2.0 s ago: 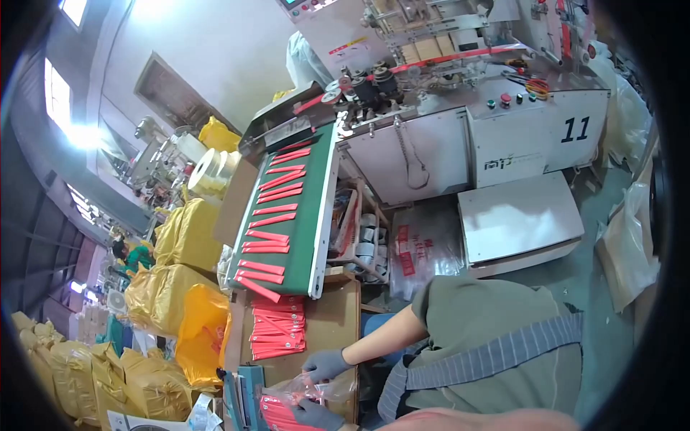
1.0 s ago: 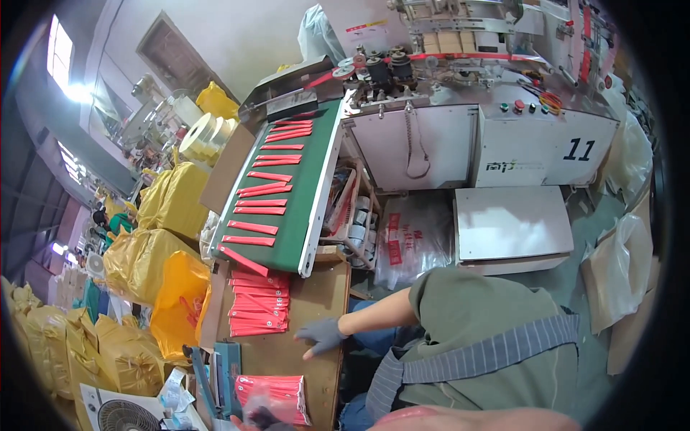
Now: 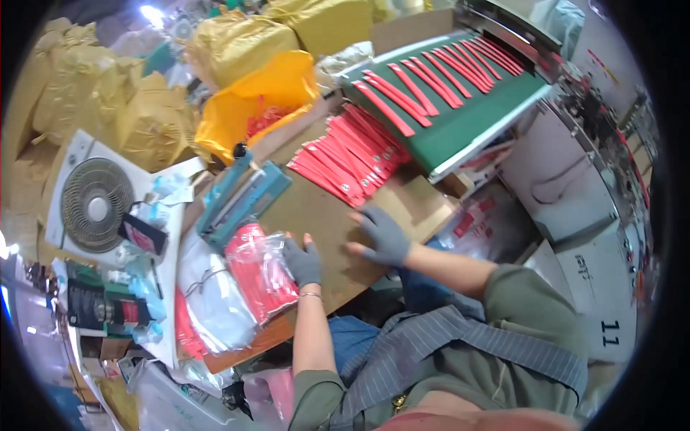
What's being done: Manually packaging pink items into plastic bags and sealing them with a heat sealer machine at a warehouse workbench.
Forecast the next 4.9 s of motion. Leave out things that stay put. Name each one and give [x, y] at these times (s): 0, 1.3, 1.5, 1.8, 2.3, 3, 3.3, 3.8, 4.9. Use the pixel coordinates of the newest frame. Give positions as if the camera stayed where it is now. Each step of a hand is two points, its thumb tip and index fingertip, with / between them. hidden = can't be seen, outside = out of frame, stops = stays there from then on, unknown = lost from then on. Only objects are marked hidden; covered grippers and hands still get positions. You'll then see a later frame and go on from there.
clear plastic bag: [262, 256] [267, 224] [271, 222] [270, 221] [278, 215] [271, 216] [267, 216] hidden [313, 253]
bundle of pink strips: [347, 156] [347, 156] [347, 156] [347, 156] [344, 173] [292, 185] [314, 211] [380, 324] [316, 266]
left hand: [307, 237]/[287, 234] [321, 213]/[296, 205] [324, 212]/[299, 202] [322, 210]/[297, 201] [323, 200]/[303, 196] [307, 200]/[290, 189] [335, 239]/[313, 211] [330, 302]/[336, 286] [273, 249]/[272, 249]
right hand: [354, 245]/[355, 214] [479, 79]/[499, 69] [471, 80]/[480, 70] [415, 122]/[415, 97] [354, 127]/[372, 125] [301, 191]/[296, 175] [328, 243]/[302, 174] [325, 299]/[306, 294] [346, 217]/[345, 211]

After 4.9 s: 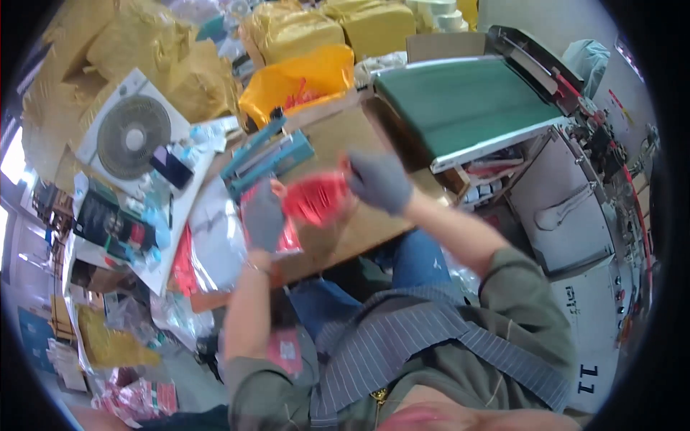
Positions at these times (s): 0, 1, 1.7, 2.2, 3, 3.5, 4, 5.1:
sealed pack of pink strips: [287, 237] [287, 237] [287, 237] [287, 237] [297, 245] [225, 315] [232, 305] [192, 350]
clear plastic bag: [317, 200] [293, 191] [284, 201] [288, 205] [287, 236] [217, 312] [226, 305] [186, 350]
bundle of pink strips: [317, 200] [295, 195] [285, 204] [288, 206] [289, 238] [220, 313] [227, 306] [187, 350]
teal heat sealer lever: [253, 148] [253, 148] [237, 148] [255, 159] [252, 147] stops
large clear printed plastic bag: hidden hidden hidden hidden [246, 371] [246, 371] [266, 352] [253, 367]
left hand: [285, 193]/[284, 194] [262, 151]/[258, 141] [264, 183]/[266, 182] [266, 186]/[268, 191] [278, 230]/[279, 228] [223, 322]/[204, 316] [234, 367]/[225, 370] [272, 360]/[268, 363]
right hand: [349, 172]/[350, 168] [303, 157]/[315, 152] [241, 114]/[253, 107] [283, 129]/[288, 130] [297, 235]/[297, 234] [258, 313]/[236, 274] [236, 306]/[225, 298] [205, 351]/[190, 334]

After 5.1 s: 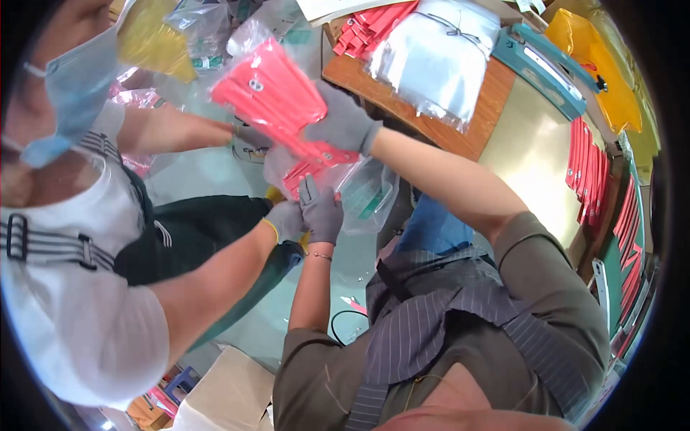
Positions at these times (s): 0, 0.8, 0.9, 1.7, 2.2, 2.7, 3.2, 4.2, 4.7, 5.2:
sealed pack of pink strips: [282, 112] [310, 173] [317, 167] hidden hidden hidden hidden hidden hidden hidden
clear plastic bag: [278, 106] [315, 170] [321, 164] hidden hidden hidden hidden hidden hidden hidden
bundle of pink strips: [278, 108] [315, 170] [321, 164] hidden hidden hidden hidden hidden hidden hidden
large clear printed plastic bag: [296, 172] [298, 182] [303, 175] [241, 153] stops
clear plastic bag: hidden hidden hidden hidden hidden hidden [448, 79] [553, 104] [546, 116] [543, 119]
bundle of pink strips: [586, 170] [586, 170] [586, 170] [586, 170] [586, 170] [586, 170] [586, 170] [586, 170] [584, 168] [565, 159]
left hand: [338, 193]/[328, 191] [331, 205]/[327, 200] [334, 201]/[329, 198] [385, 182]/[374, 185] [549, 140]/[543, 137] [528, 157]/[530, 140] [449, 83]/[443, 88] [573, 147]/[569, 139] [572, 156]/[566, 138] [577, 136]/[565, 137]
right hand: [304, 130]/[304, 93] [314, 162]/[308, 150] [322, 156]/[316, 140] [564, 251]/[563, 241] [554, 245]/[557, 236] [548, 251]/[560, 244] [548, 249]/[560, 243] [631, 254]/[630, 266] [598, 171]/[610, 176] [577, 148]/[564, 149]

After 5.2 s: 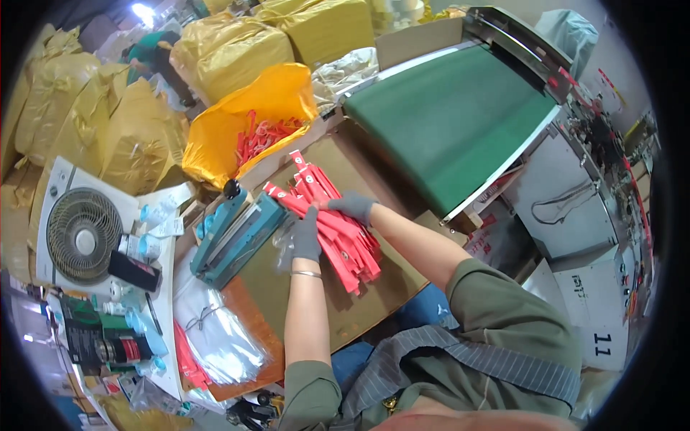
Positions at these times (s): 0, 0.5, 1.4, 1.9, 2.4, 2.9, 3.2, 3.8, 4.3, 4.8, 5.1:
clear plastic bag: [285, 246] [239, 300] [314, 351] [399, 344] [346, 341] [319, 304] [319, 326] [262, 338] [256, 279] [262, 279] [270, 309]
bundle of pink strips: [329, 226] [304, 264] [379, 359] [386, 339] [332, 330] [319, 295] [319, 317] [267, 337] [259, 280] [262, 279] [270, 309]
left hand: [306, 201]/[312, 203] [327, 279]/[300, 246] [337, 319]/[322, 301] [357, 325]/[348, 322] [283, 285]/[278, 285] [245, 258]/[247, 258] [252, 280]/[254, 269] [275, 306]/[266, 287] [250, 264]/[249, 258] [264, 284]/[265, 278] [246, 317]/[239, 317]
right hand: [319, 207]/[324, 209] [322, 279]/[294, 222] [299, 310]/[288, 310] [380, 347]/[361, 333] [328, 274]/[321, 262] [339, 198]/[338, 187] [344, 218]/[344, 210] [248, 252]/[261, 242] [228, 190]/[236, 184] [244, 191]/[253, 184] [327, 282]/[323, 245]

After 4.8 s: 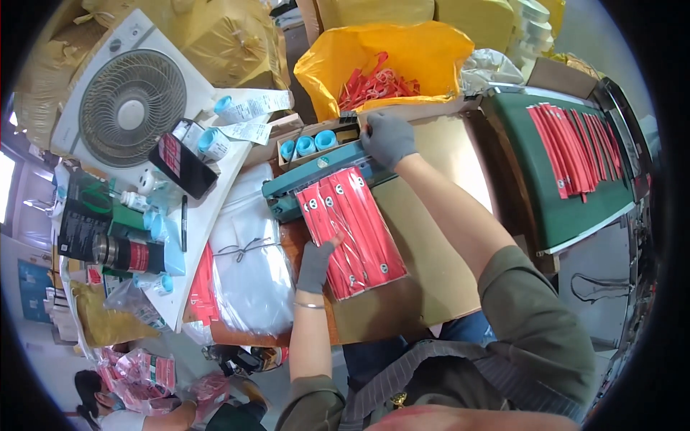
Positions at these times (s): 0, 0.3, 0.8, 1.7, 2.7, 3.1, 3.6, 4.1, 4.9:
clear plastic bag: [350, 232] [340, 269] stops
bundle of pink strips: [350, 233] [340, 269] stops
clear plastic bag: hidden [259, 275] [263, 300] [339, 267] [330, 224] [345, 222] [340, 221] [339, 212] [339, 212]
single pink strip: hidden hidden hidden [424, 221] [391, 191] [403, 193] [433, 211] stops
left hand: [337, 236]/[336, 229] [299, 265]/[288, 261] [263, 303]/[266, 304] [381, 241]/[374, 226] [374, 220]/[351, 208] [389, 215]/[368, 198] [384, 214]/[365, 201] [378, 213]/[359, 203] [377, 213]/[359, 204]
right hand: [362, 127]/[372, 125] [411, 262]/[424, 222] [443, 301]/[450, 276] [423, 296]/[432, 258] [426, 302]/[436, 267] stops

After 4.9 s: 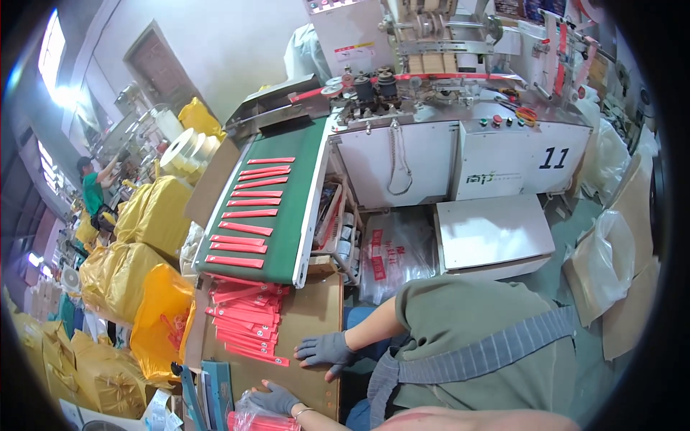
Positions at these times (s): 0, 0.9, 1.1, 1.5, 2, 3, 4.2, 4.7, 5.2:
clear plastic bag: [249, 407] [254, 413] [255, 409] [240, 374] [242, 384] hidden [281, 400] [244, 368] [243, 393]
bundle of pink strips: [247, 318] [247, 318] [247, 318] [251, 323] [262, 352] [348, 394] [282, 398] [245, 365] [243, 392]
left hand: [261, 384]/[252, 392] [269, 383]/[257, 389] [269, 382]/[257, 389] [236, 334]/[230, 350] [239, 348]/[234, 350] [299, 419]/[302, 393] [267, 402]/[258, 405] [210, 392]/[220, 392] [207, 397]/[212, 390]
right hand: [330, 380]/[303, 366] [242, 345]/[219, 315] [223, 251]/[228, 230] [224, 316]/[223, 285] [238, 346]/[245, 348] [294, 415]/[283, 420] [264, 366]/[260, 364] [217, 319]/[218, 321] [213, 369]/[191, 351]

